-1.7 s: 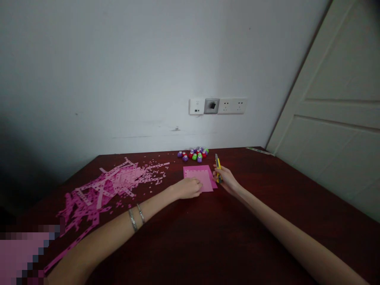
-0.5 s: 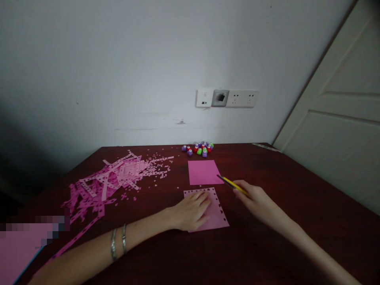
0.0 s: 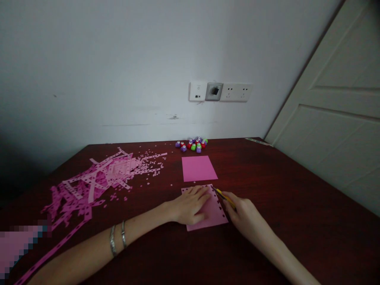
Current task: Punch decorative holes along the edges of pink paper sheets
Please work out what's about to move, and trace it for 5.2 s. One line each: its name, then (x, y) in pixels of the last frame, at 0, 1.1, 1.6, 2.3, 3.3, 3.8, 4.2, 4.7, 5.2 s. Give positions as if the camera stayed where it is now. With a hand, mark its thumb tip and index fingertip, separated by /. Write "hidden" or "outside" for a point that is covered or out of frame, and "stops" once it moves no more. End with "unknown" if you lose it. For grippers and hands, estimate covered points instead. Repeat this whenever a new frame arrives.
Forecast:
yellow utility knife: (226, 198) (218, 195) (218, 195) (220, 198) (221, 204) (224, 211) (227, 219) (234, 234) (251, 226)
left hand: (208, 219)/(213, 195) (209, 217)/(213, 193) (210, 219)/(214, 192) (211, 217)/(214, 193) (210, 217)/(214, 193) (209, 216)/(214, 192) (210, 218)/(214, 191) (211, 220)/(215, 191) (202, 219)/(220, 206)
right hand: (228, 201)/(217, 194) (226, 207)/(217, 196) (224, 204)/(218, 200) (229, 213)/(221, 205) (232, 224)/(221, 208) (236, 234)/(225, 213) (245, 248)/(228, 224) (255, 271)/(231, 239) (267, 260)/(249, 230)

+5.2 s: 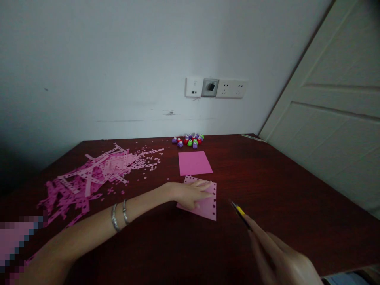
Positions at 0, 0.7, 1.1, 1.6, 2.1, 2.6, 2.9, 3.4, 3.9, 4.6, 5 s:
light pink paper sheet: (199, 197) (204, 201) (205, 201) (205, 202) (205, 202) (205, 202) (205, 202) (205, 202) (202, 202) (207, 205) (208, 206)
yellow utility knife: (242, 214) (226, 194) (221, 191) (220, 190) (222, 197) (226, 209) (227, 216) (231, 227) (230, 213) (227, 194) (224, 192)
left hand: (197, 209)/(215, 197) (205, 207)/(209, 195) (205, 209)/(213, 190) (211, 211)/(214, 186) (210, 211)/(215, 187) (211, 211)/(214, 187) (212, 212)/(215, 187) (212, 213)/(214, 187) (202, 212)/(218, 199) (204, 211)/(213, 195) (211, 208)/(214, 189)
right hand: (256, 242)/(240, 217) (234, 201)/(222, 192) (228, 199)/(218, 191) (227, 203)/(218, 193) (232, 214)/(221, 200) (239, 233)/(225, 214) (240, 244)/(227, 221) (245, 259)/(226, 233) unknown

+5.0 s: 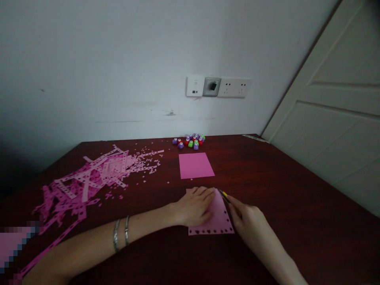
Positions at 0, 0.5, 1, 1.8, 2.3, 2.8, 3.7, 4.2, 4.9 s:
light pink paper sheet: (210, 211) (210, 212) (209, 213) (209, 214) (208, 213) (209, 215) (181, 233) (150, 179) (135, 145)
yellow utility knife: (227, 197) (225, 196) (225, 201) (233, 222) (239, 238) (260, 235) (181, 173) (161, 177) (130, 183)
left hand: (213, 214)/(217, 194) (216, 219)/(217, 193) (218, 220)/(218, 193) (218, 220)/(218, 194) (219, 221)/(218, 193) (216, 215)/(213, 194) (181, 221)/(168, 209) (136, 172)/(140, 169) (123, 145)/(125, 145)
right hand: (233, 206)/(223, 195) (232, 207)/(221, 194) (234, 217)/(223, 203) (249, 253)/(231, 227) (260, 276)/(235, 245) (274, 265)/(258, 232) (185, 176)/(183, 176) unknown

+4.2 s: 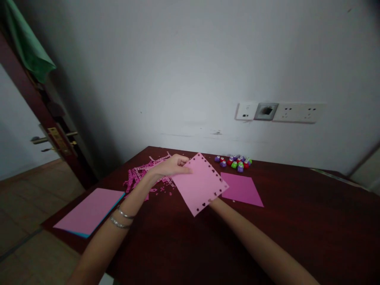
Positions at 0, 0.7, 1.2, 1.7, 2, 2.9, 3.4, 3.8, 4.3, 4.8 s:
light pink paper sheet: (199, 183) (188, 153) (199, 161) (204, 161) (206, 159) (210, 181) (213, 183) (213, 177) (214, 179) (213, 183)
yellow utility knife: (206, 185) (181, 181) stops
pink punched paper strip: hidden hidden hidden hidden (191, 157) (188, 190) (197, 205) hidden hidden hidden
left hand: (193, 173)/(194, 173) (183, 152)/(182, 152) (189, 159)/(188, 161) (190, 161)/(190, 163) (193, 168)/(192, 171) (198, 166)/(198, 169) (197, 165)/(196, 168) (198, 169)/(197, 173) (196, 169)/(192, 174) (190, 164)/(190, 164)

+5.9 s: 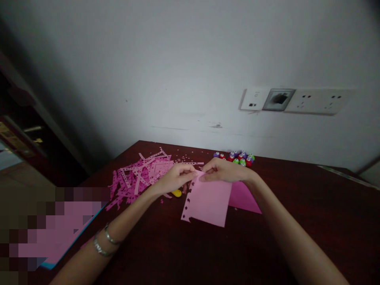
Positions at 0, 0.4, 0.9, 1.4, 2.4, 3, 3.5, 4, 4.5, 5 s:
light pink paper sheet: (208, 199) (213, 201) (207, 176) (205, 156) (202, 157) (208, 150) (208, 151) (208, 151) (212, 146) (219, 145)
pink punched paper strip: hidden (188, 197) (187, 171) (188, 166) (189, 165) (184, 160) hidden hidden hidden hidden
left hand: (199, 175)/(194, 180) (194, 169)/(193, 177) (193, 170)/(191, 173) (193, 166)/(193, 171) (194, 165)/(192, 172) (192, 163)/(190, 170) (198, 170)/(196, 175) (199, 174)/(198, 178) (200, 175)/(197, 180) (167, 172)/(164, 176)
right hand: (203, 181)/(206, 186) (207, 179)/(210, 184) (212, 176)/(212, 175) (209, 148)/(212, 155) (209, 148)/(214, 154) (213, 145)/(222, 154) (215, 143)/(225, 152) (215, 143)/(223, 152) (222, 139)/(226, 148) (226, 138)/(228, 144)

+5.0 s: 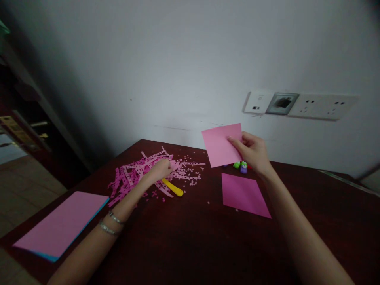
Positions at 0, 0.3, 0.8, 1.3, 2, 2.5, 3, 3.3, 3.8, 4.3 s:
light pink paper sheet: (223, 146) (219, 148) (212, 155) (235, 178) (243, 193) stops
left hand: (170, 171)/(166, 174) (189, 164)/(189, 167) (200, 169)/(198, 172) (220, 185)/(218, 189) (226, 194)/(227, 195) (228, 196)/(227, 194) (231, 197)/(226, 192) (232, 197)/(226, 191) (230, 196)/(226, 191) (223, 170)/(223, 174)
right hand: (230, 139)/(232, 145) (226, 142)/(227, 147) (217, 148)/(221, 155) (239, 175)/(240, 175) (249, 190)/(249, 189) (247, 191)/(252, 183) (249, 199)/(249, 188) (249, 198)/(248, 187) (249, 198)/(249, 187) (275, 181)/(273, 189)

